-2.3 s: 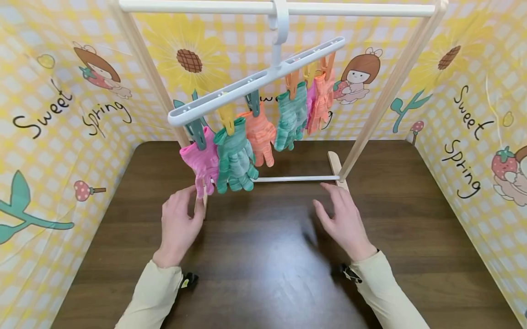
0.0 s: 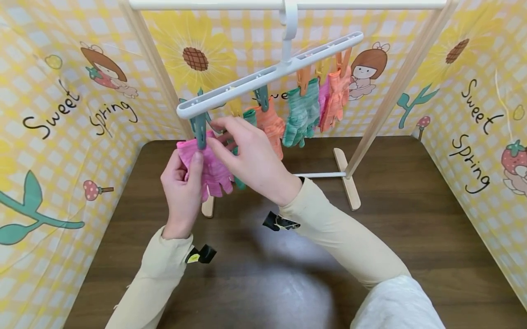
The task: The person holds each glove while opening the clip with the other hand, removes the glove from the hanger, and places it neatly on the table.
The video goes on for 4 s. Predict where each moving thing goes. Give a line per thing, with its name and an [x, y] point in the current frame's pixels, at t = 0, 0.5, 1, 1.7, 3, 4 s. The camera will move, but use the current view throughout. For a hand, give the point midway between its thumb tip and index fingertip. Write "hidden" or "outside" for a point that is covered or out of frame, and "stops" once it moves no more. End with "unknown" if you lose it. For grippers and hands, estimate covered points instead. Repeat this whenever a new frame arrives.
pink glove: [209, 167] [212, 169] [211, 170] [211, 181] [206, 186] [184, 186]
left hand: [196, 151] [199, 156] [201, 160] [201, 173] [194, 177] [177, 180]
right hand: [201, 135] [193, 126] [195, 125] [195, 127] [219, 143] [282, 172]

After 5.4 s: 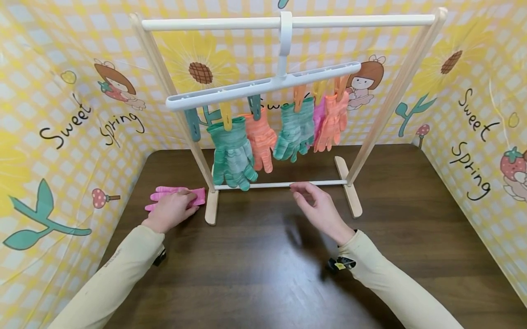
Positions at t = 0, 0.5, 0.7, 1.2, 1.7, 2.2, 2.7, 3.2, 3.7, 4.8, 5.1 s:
green glove: [233, 154] [233, 154] [233, 154] [233, 154] [233, 154] [233, 154] [233, 152] [235, 157] [238, 162] [239, 168] [239, 174]
left hand: [188, 205] [188, 201] [188, 201] [197, 190] [202, 167] [215, 153] [216, 143] [222, 139] [223, 141] [226, 151] [226, 157]
right hand: [283, 190] [282, 190] [282, 190] [280, 185] [274, 171] [260, 155] [245, 134] [232, 119] [224, 114] stops

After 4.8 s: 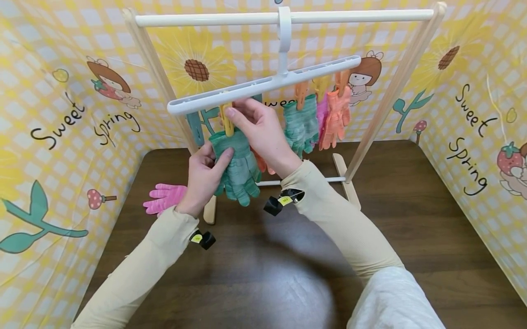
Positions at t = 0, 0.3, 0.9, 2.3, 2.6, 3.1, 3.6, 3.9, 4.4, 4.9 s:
green glove: [237, 167] [237, 173] [237, 181] [233, 184] [247, 184] [268, 203] [255, 211] [252, 208] [250, 205] [250, 204]
left hand: [224, 149] [224, 156] [224, 165] [224, 179] [235, 186] [255, 203] [264, 221] [260, 216] [257, 212] [257, 210]
right hand: [218, 108] [219, 109] [220, 112] [276, 153] [290, 167] [299, 180] [299, 186] [300, 188] [301, 193] [301, 195]

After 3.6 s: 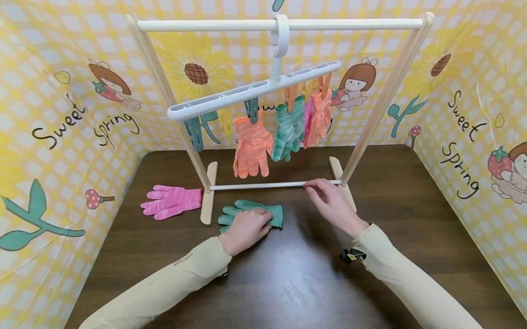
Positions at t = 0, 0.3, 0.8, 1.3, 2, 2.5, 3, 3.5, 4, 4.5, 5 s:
left hand: [261, 223] [257, 218] [254, 213] [254, 212] [250, 201] [234, 176] [232, 149] [237, 139] stops
right hand: [296, 188] [296, 190] [297, 195] [297, 196] [294, 188] [291, 175] [283, 159] [265, 126] [249, 108] [241, 106] [241, 104]

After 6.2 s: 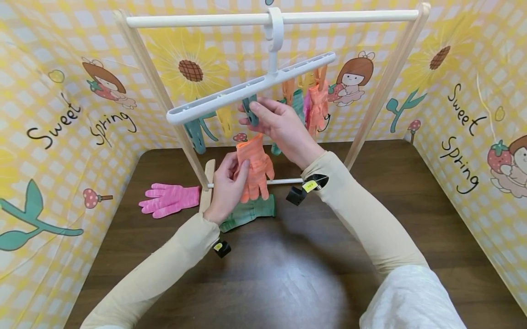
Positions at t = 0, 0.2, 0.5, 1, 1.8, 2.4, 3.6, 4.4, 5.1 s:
orange glove: [255, 167] [256, 170] [263, 179] [277, 179] [317, 174] [327, 200] [311, 201] [306, 206] [306, 206]
left hand: [240, 157] [242, 161] [248, 169] [264, 176] [299, 178] [313, 200] [309, 211] [301, 195] [273, 156]
right hand: [239, 106] [243, 108] [255, 114] [294, 138] [331, 170] [340, 176] [343, 184] [331, 177] [317, 164]

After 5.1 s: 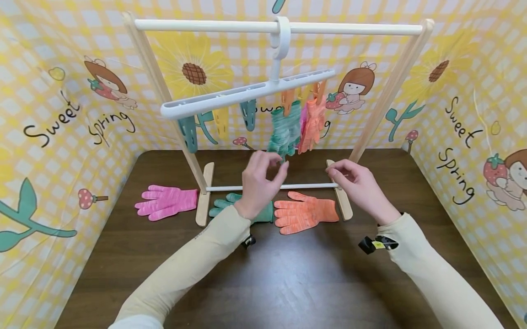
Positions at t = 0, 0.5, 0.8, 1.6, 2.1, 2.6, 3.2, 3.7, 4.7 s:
green glove: [285, 129] [285, 129] [288, 128] [289, 137] [293, 144] [293, 144] [287, 148] [282, 156] [270, 174]
left hand: [275, 162] [270, 127] [276, 122] [274, 123] [275, 122] [277, 129] [271, 135] [265, 145] [254, 172]
right hand: [318, 171] [305, 142] [297, 123] [284, 98] [278, 98] stops

